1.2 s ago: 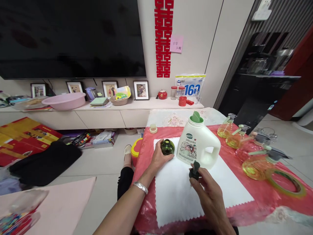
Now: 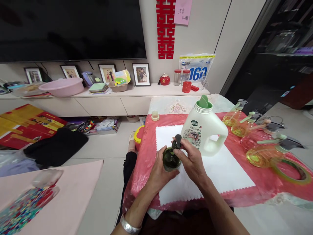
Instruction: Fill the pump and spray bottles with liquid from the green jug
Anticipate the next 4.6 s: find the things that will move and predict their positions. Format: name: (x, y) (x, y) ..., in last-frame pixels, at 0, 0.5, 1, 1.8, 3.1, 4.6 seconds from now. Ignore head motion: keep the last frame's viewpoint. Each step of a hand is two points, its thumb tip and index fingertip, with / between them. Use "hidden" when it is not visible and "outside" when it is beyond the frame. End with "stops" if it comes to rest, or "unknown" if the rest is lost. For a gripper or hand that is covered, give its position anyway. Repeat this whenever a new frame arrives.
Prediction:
dark pump head with tube: (177, 142) (174, 148) (174, 149) (173, 153) (173, 148) (172, 150)
left hand: (178, 171)/(167, 147) (171, 163)/(165, 147) (169, 161)/(169, 148) (173, 156)/(171, 149) stops
right hand: (175, 149)/(173, 142) (173, 153)/(170, 148) (173, 154)/(169, 149) (175, 156)/(171, 147) (176, 156)/(170, 147) (178, 156)/(173, 147)

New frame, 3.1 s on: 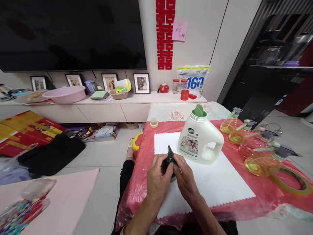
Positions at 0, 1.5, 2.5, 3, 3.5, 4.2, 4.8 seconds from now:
round dark green bottle: (169, 167) (169, 167) (170, 167) (170, 166) (172, 166) (172, 166) (180, 170)
dark pump head with tube: (170, 155) (169, 157) (170, 156) (170, 156) (171, 157) (173, 158) (190, 158)
left hand: (169, 163)/(170, 156) (170, 162)/(170, 158) (173, 163)/(166, 158) (170, 163)/(170, 158) (168, 163)/(170, 159) (166, 162)/(165, 156) (176, 176)/(169, 158)
right hand: (174, 163)/(168, 154) (175, 164)/(170, 154) (171, 164)/(168, 155) (172, 164)/(168, 154) (172, 165)/(171, 158) (170, 166)/(170, 158) (179, 164)/(180, 156)

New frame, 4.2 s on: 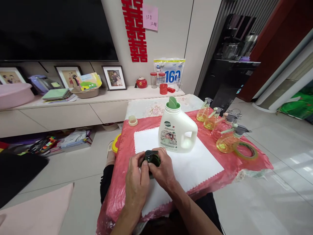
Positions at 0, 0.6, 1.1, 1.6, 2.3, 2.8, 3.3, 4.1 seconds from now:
round dark green bottle: (151, 163) (159, 165) (164, 170) (194, 157) (210, 148) (207, 150) stops
dark pump head with tube: (150, 155) (166, 151) (168, 153) (207, 144) (220, 137) stops
left hand: (145, 160)/(144, 154) (156, 172)/(149, 155) (168, 179)/(154, 155) (173, 178)/(165, 157) (166, 174)/(166, 161) (158, 179)/(155, 155) (144, 178)/(147, 158) (147, 177)/(147, 156)
right hand: (151, 163)/(150, 155) (158, 160)/(159, 151) (159, 176)/(161, 153) (187, 162)/(195, 146) (205, 150)/(217, 139) (178, 175)/(180, 154) (173, 173)/(172, 151) (170, 173)/(166, 150)

